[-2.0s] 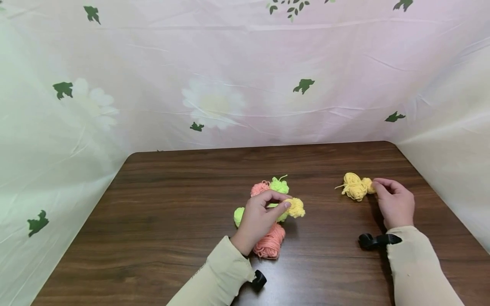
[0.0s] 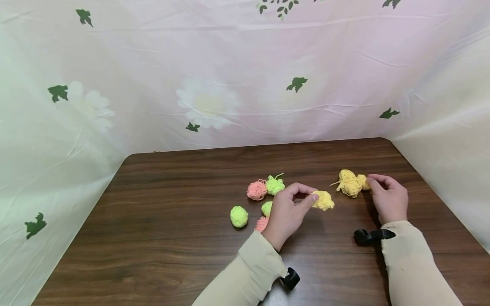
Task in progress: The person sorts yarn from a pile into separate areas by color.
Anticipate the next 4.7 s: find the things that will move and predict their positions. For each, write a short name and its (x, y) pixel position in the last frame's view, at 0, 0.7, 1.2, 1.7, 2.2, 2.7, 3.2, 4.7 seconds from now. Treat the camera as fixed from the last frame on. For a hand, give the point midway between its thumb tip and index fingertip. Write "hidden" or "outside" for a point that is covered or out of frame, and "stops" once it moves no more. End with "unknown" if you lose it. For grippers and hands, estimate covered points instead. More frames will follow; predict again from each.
small yellow yarn ball: (323, 201) (327, 196) (326, 194) (328, 195) (329, 198) (329, 196) (330, 190) (331, 190)
left hand: (323, 195) (328, 191) (327, 190) (329, 192) (331, 196) (332, 201) (334, 201) (345, 201)

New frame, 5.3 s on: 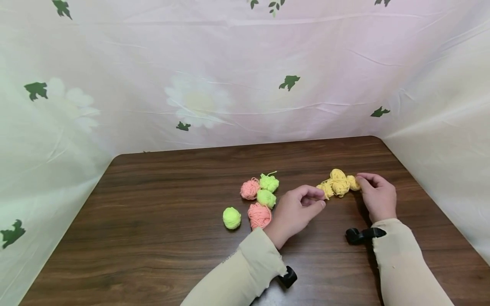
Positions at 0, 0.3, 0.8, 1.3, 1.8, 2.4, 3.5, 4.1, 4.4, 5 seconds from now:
left hand: (330, 201) (328, 200) (319, 202) (310, 206) (295, 203) (279, 208) (245, 203) (239, 210) (239, 214) (240, 219)

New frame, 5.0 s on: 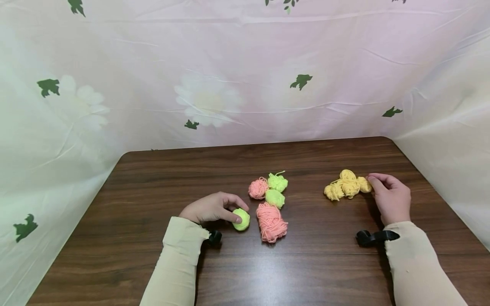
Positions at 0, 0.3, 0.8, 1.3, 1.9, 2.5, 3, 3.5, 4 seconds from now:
round neon green yarn ball: (241, 219) (241, 220) (241, 221) (241, 214) (241, 208) stops
left hand: (248, 219) (248, 220) (248, 220) (247, 213) (246, 208) stops
right hand: (377, 176) (377, 176) (377, 177) (377, 176) (377, 176) (372, 167) (351, 167) (335, 171) (319, 178)

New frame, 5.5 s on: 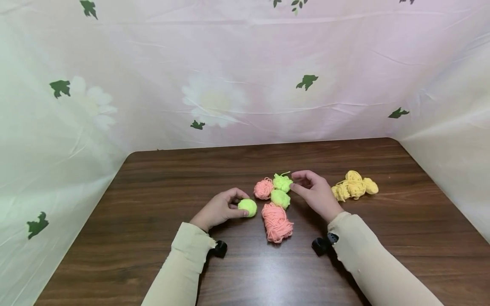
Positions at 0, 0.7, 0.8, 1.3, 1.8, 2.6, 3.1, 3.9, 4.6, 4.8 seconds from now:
round neon green yarn ball: (247, 208) (247, 208) (247, 208) (247, 207) (246, 205) (235, 200) (229, 198) (222, 195) (215, 192) (213, 191)
left hand: (252, 209) (252, 208) (252, 208) (252, 208) (251, 206) (239, 200) (233, 197) (225, 194) (217, 192) (215, 191)

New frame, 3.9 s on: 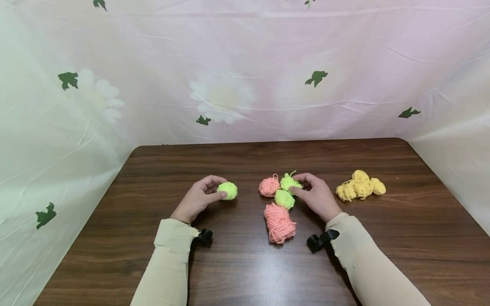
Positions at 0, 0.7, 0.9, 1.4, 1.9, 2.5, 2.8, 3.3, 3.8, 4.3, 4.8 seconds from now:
round neon green yarn ball: (227, 191) (220, 188) (218, 187) (213, 186) (211, 186) (208, 186) (207, 186) (208, 188) stops
left hand: (230, 191) (222, 188) (220, 187) (215, 186) (212, 185) (209, 185) (209, 185) (210, 187) (211, 188) (210, 187) (209, 183)

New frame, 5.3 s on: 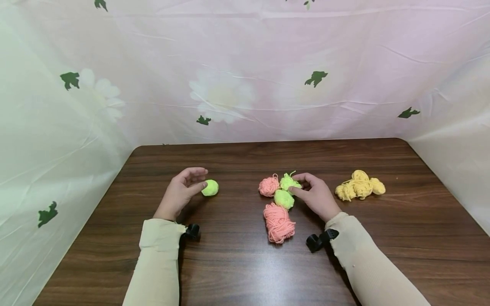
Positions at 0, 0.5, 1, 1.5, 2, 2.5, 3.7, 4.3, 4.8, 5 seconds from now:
large pink yarn skein: (279, 223) (279, 223) (279, 223) (279, 223) (279, 223) (279, 223) (279, 223) (280, 230) (280, 234) (280, 234)
left hand: (208, 178) (216, 178) (232, 181) (243, 182) (254, 186) (263, 191) (280, 195) (287, 199) (290, 203) (291, 203)

